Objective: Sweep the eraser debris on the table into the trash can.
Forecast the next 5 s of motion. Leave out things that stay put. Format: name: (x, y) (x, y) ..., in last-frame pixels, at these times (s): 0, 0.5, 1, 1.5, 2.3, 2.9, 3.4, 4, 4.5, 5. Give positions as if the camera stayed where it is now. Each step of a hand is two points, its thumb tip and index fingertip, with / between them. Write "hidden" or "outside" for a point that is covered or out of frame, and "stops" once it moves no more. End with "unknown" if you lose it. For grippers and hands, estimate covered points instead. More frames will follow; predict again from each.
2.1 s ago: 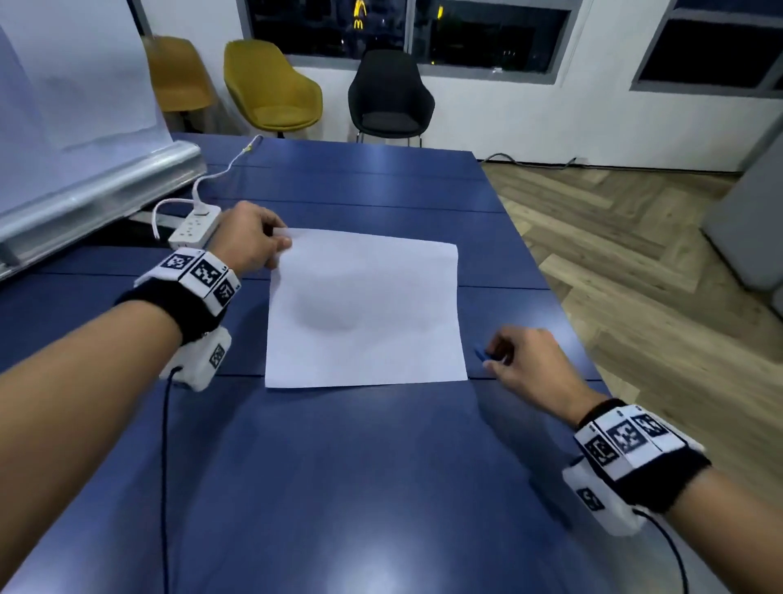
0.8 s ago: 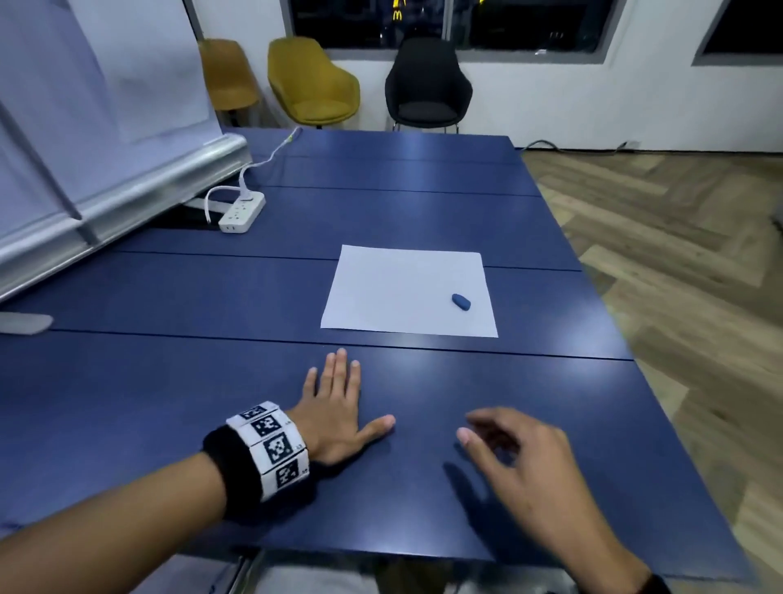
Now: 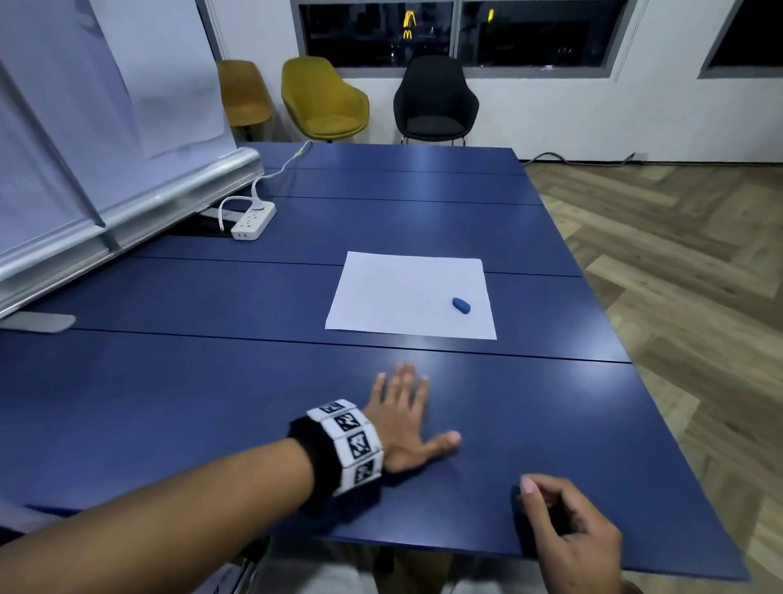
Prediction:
left hand: (464, 439)/(423, 377) (457, 412)/(409, 360) (339, 448)/(274, 410) (533, 469)/(478, 418) (479, 464)/(429, 413) (558, 478)/(509, 407) (548, 455)/(495, 389) (456, 445)/(396, 461) (464, 427)/(383, 402) (509, 412)/(446, 361)
right hand: (520, 487)/(521, 484) (537, 501)/(528, 491) (547, 505)/(534, 501) (564, 508)/(540, 500) (563, 510)/(538, 506) (554, 512)/(537, 515) (553, 512)/(534, 511) (568, 515)/(542, 513) (773, 568)/(685, 546) (737, 584)/(674, 559)

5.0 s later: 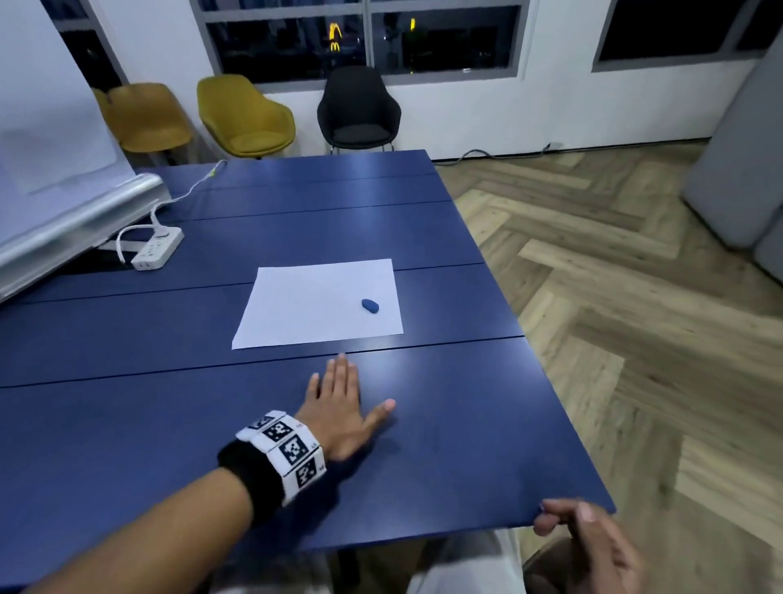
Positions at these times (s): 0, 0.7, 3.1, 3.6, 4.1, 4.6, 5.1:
brown trash can: (553, 572) (553, 572) (585, 576) (615, 535) (644, 519) (620, 528) (636, 537)
left hand: (402, 400)/(352, 361) (525, 440)/(489, 373) (507, 416)/(470, 384) (479, 417)/(426, 367) (728, 585)/(641, 473) (587, 483)/(541, 403) (643, 538)/(550, 448)
right hand: (583, 516)/(545, 506) (543, 505)/(531, 517) outside (682, 554)/(713, 562) (702, 546)/(732, 564) (707, 557)/(742, 580) (711, 575)/outside

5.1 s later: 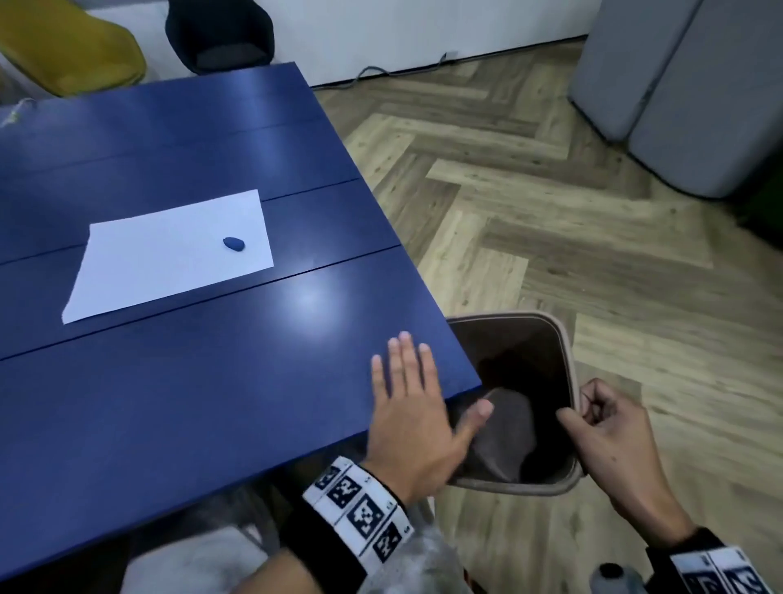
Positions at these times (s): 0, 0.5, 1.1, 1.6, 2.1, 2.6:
brown trash can: (507, 402) (512, 401) (489, 410) (495, 385) (503, 423) (497, 480)
left hand: (487, 399)/(424, 344) (540, 424)/(495, 361) (438, 374)/(405, 310) (540, 459)/(494, 380) (409, 365)/(395, 294) (405, 362)/(397, 293)
right hand: (562, 414)/(585, 423) (561, 414)/(584, 424) (551, 418)/(576, 429) (529, 406)/(558, 424) (553, 451)/(570, 461) (525, 523)/(524, 536)

